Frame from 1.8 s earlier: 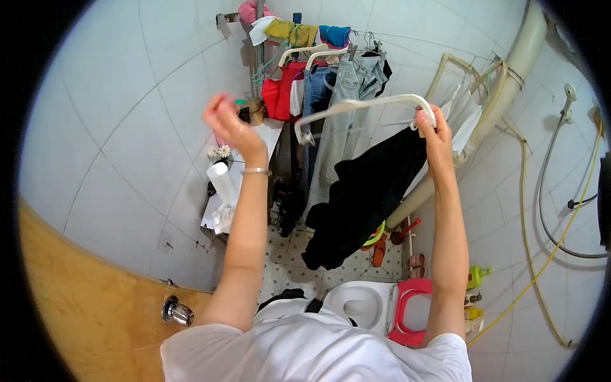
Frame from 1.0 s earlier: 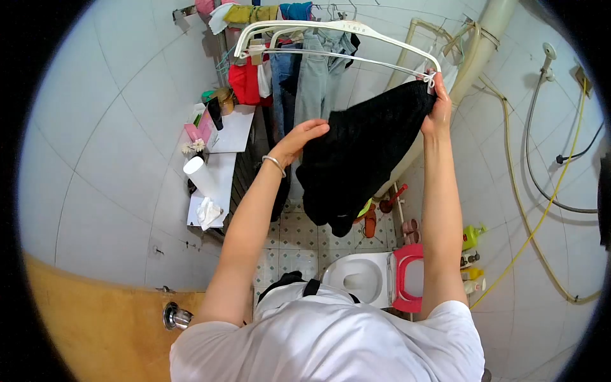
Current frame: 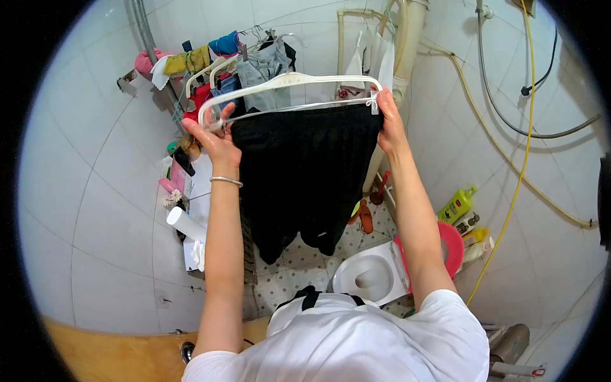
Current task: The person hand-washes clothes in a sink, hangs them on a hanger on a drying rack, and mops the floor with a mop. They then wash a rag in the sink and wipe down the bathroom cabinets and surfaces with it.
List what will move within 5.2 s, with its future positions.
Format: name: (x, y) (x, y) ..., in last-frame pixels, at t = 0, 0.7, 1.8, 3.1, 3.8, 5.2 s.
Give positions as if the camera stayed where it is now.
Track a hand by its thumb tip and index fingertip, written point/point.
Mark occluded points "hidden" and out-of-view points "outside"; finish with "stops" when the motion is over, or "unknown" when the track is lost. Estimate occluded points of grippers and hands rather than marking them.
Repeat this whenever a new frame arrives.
white clip hanger: (291, 80) (287, 88) (293, 91) (353, 116) (360, 137) (315, 116)
black shorts: (304, 172) (301, 173) (298, 181) (302, 173) (315, 178) (296, 188)
left hand: (187, 119)/(213, 102) (191, 124)/(212, 106) (237, 96)/(261, 89) (299, 118)/(300, 110) (326, 107)/(328, 101) (321, 91)/(322, 84)
right hand: (383, 93)/(370, 89) (386, 103)/(366, 99) (383, 102)/(379, 99) (326, 114)/(332, 105) (364, 101)/(369, 75) (338, 95)/(336, 107)

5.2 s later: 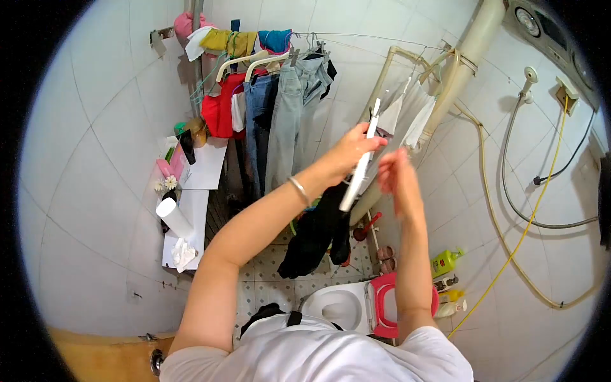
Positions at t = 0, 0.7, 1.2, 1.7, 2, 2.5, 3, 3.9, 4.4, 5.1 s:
white clip hanger: (363, 160) (403, 60) (385, 56) (375, 62) (380, 63) (375, 59) (374, 55) (370, 53) stops
black shorts: (320, 229) (364, 147) (356, 128) (348, 128) (348, 134) (351, 130) (351, 126) stops
mustard yellow sock: (242, 43) (242, 43) (242, 43) (242, 43) (242, 43) (246, 43) (248, 34) (263, 32) (265, 33) (262, 24)
left hand: (381, 140)/(378, 128) (323, 177)/(327, 181) (235, 284)/(234, 286) (261, 257)/(260, 260) (270, 121)/(272, 115) (247, 29)/(250, 22) (245, 17)/(241, 18) (257, 18)/(255, 18) (262, 20)/(260, 21) (265, 9)/(264, 8)
right hand: (396, 150)/(387, 160) (424, 56)/(415, 61) (395, 50)/(389, 54) (380, 64)/(379, 72) (384, 66)/(382, 74) (386, 66)/(384, 71) (390, 67)/(388, 72) (383, 64)/(382, 71) stops

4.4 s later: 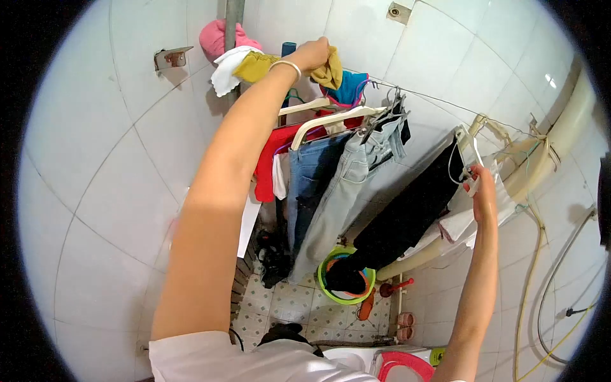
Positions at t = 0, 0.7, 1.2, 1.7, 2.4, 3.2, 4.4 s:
white clip hanger: (466, 140) (468, 143) (476, 147) (484, 151) (491, 142) hidden hidden
black shorts: (409, 212) (411, 214) (412, 210) (416, 208) (416, 205) (404, 224) (404, 224)
mustard yellow sock: (329, 69) (327, 58) (454, 98) (493, 123) (486, 120) (492, 137) hidden
left hand: (328, 49)/(323, 48) (334, 35)/(331, 32) (467, 74)/(471, 72) (492, 121)/(490, 113) (484, 117)/(489, 105) (436, 184)/(435, 175) unknown
right hand: (480, 165)/(473, 171) (481, 166)/(473, 172) (480, 167)/(474, 171) (489, 171)/(481, 172) (494, 161)/(486, 162) (393, 318)/(401, 313) outside

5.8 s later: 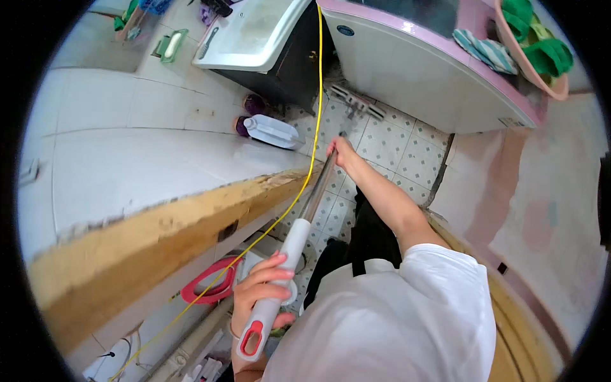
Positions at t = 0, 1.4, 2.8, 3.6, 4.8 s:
mop with grey and red handle: (315, 199) (311, 230) (298, 323) (264, 347) (189, 308)
left hand: (298, 321)/(285, 294) (301, 341)/(286, 327) outside/(273, 377) outside (140, 324)/(137, 322)
right hand: (331, 138)/(331, 142) (313, 182)/(312, 185) (323, 242)/(322, 242) (274, 285)/(276, 287) (292, 277)/(295, 278)

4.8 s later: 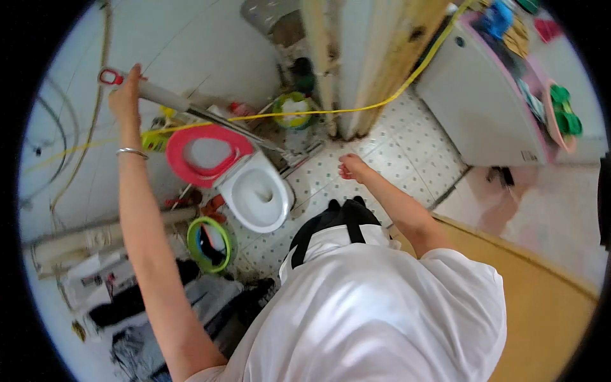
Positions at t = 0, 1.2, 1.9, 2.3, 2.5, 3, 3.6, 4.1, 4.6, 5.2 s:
mop with grey and red handle: (205, 115) (422, 88) hidden hidden hidden hidden hidden hidden hidden hidden
teal and white striped rag: (532, 101) (526, 95) (464, 36) outside outside outside (405, 7) (404, 7) outside (405, 5)
left hand: (136, 76)/(129, 79) (459, 103)/(456, 96) (456, 49)/(447, 43) outside outside outside (400, 6)/(396, 5) (393, 4)/(391, 2) outside (399, 5)/(395, 0)
right hand: (341, 158)/(342, 163) (525, 96)/(526, 91) (472, 33)/(470, 29) outside outside (421, 2)/outside (412, 8)/(409, 1) outside outside (416, 6)/outside

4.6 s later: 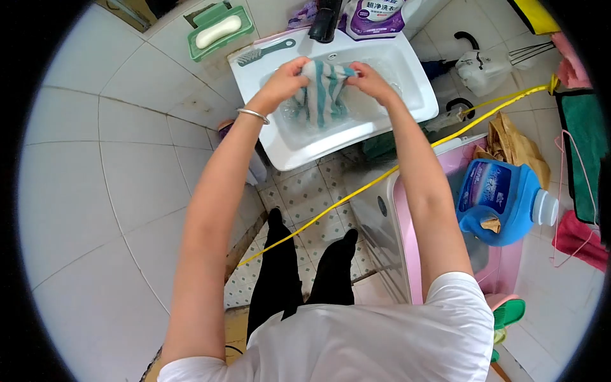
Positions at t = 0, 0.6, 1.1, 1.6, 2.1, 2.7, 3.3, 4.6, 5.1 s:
teal and white striped rag: (324, 91) (332, 95) (326, 95) (311, 77) (327, 84) (325, 90) (313, 75) (322, 83) (316, 73)
left hand: (306, 84)/(317, 74) (311, 104)/(309, 90) (313, 78)/(318, 86) (300, 69)/(314, 66) (308, 73)/(309, 75) (312, 95)/(303, 84) (304, 64)/(315, 62) (313, 67)/(318, 80) (308, 61)/(320, 64)
right hand: (348, 82)/(345, 73) (351, 104)/(348, 82) (337, 94)/(332, 78) (298, 95)/(300, 76) (342, 71)/(353, 65) (339, 100)/(342, 86) (300, 99)/(288, 83) (319, 90)/(322, 69) (302, 91)/(301, 78)

